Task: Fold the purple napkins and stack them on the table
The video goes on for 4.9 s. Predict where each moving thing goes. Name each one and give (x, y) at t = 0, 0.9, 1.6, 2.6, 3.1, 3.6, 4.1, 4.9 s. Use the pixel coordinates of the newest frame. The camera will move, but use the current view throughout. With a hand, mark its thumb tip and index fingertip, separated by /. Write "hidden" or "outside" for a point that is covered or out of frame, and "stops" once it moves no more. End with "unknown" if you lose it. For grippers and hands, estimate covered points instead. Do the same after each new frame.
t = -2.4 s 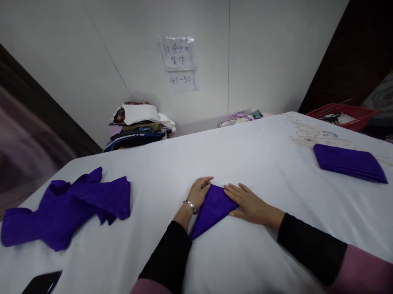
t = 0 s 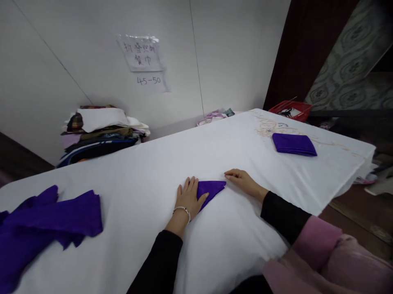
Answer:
purple triangular folded napkin: (205, 192) (206, 192) (206, 192) (197, 195) (203, 194) (200, 198) (203, 202) (204, 198)
left hand: (207, 192)/(199, 179) (202, 193)/(209, 184) (203, 194)/(209, 187) (206, 204)/(209, 189) (200, 198)/(204, 186) (214, 209)/(210, 193) (192, 196)/(189, 187) (194, 198)/(193, 185)
right hand: (227, 176)/(223, 175) (224, 185)/(226, 190) (227, 178)/(225, 181) (223, 186)/(225, 188) (227, 180)/(222, 180) (219, 194)/(214, 187) (213, 194)/(206, 187) (199, 183)/(190, 175)

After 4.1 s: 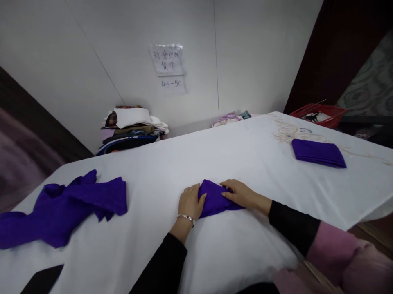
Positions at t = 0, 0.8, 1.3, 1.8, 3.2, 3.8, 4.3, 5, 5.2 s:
purple triangular folded napkin: (212, 200) (214, 197) (212, 196) (204, 195) (202, 201) stops
left hand: (203, 193)/(200, 184) (205, 195)/(205, 183) (203, 189)/(202, 183) (200, 183)/(195, 177) (204, 186)/(204, 185) (197, 181)/(196, 181) stops
right hand: (223, 194)/(217, 186) (210, 181)/(203, 173) (211, 184)/(202, 173) (212, 190)/(204, 175) (207, 183)/(198, 176) (205, 188)/(199, 172) (204, 189)/(199, 173) (205, 184)/(210, 183) (205, 182)/(209, 183)

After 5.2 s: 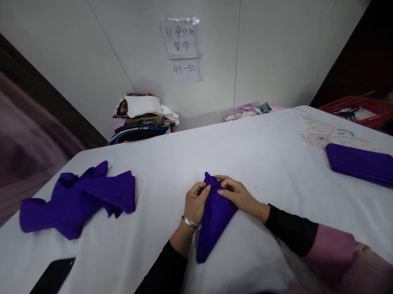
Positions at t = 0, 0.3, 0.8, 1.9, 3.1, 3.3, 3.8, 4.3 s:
purple triangular folded napkin: (215, 217) (216, 217) (216, 218) (225, 206) (226, 210) stops
left hand: (211, 187)/(210, 187) (214, 188)/(213, 189) (216, 188)/(213, 183) (208, 222)/(221, 219) (202, 183)/(209, 185) (201, 184)/(208, 186) (234, 206)/(231, 188) (219, 189)/(207, 177)
right hand: (219, 192)/(224, 193) (219, 191)/(224, 190) (219, 191)/(214, 188) (230, 226)/(224, 230) (236, 237)/(228, 244) (237, 238)/(227, 244) (236, 239)/(229, 246) (239, 242)/(226, 243)

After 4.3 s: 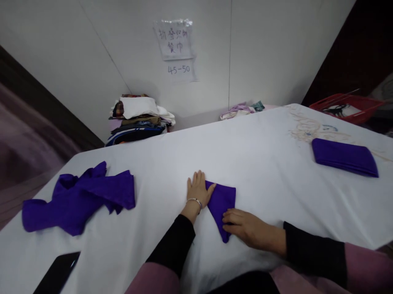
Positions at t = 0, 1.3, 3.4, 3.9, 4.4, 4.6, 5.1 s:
purple triangular folded napkin: (222, 204) (218, 202) (217, 196) (221, 199) (234, 184) (237, 187) (239, 194)
left hand: (215, 184)/(204, 173) (232, 217)/(223, 195) (227, 211)/(219, 192) (241, 234)/(228, 203) (236, 232)/(233, 208) (229, 219)/(230, 204) (211, 205)/(220, 203)
right hand: (232, 229)/(221, 230) (232, 217)/(223, 195) (219, 198)/(218, 189) (224, 193)/(221, 188) (237, 178)/(235, 172) (241, 185)/(238, 176) (245, 174)/(239, 169)

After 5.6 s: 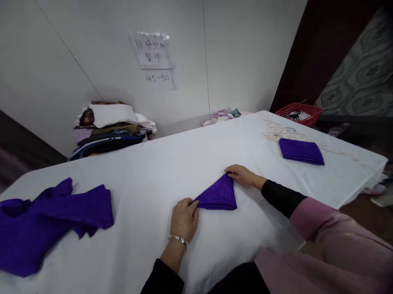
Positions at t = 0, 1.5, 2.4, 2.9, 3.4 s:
left hand: (195, 209)/(200, 202) (201, 209)/(205, 201) (217, 214)/(215, 198) stops
right hand: (229, 174)/(224, 173) (234, 210)/(226, 208) (230, 174)/(227, 174) (222, 202)/(212, 188) (230, 176)/(227, 168)

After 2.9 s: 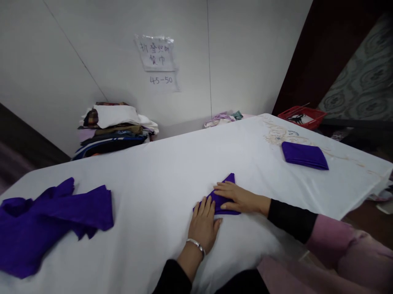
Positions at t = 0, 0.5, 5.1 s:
purple triangular folded napkin: (224, 200) (226, 198) (279, 148)
right hand: (223, 206)/(214, 191) (232, 179)/(228, 171) (273, 149)/(272, 145)

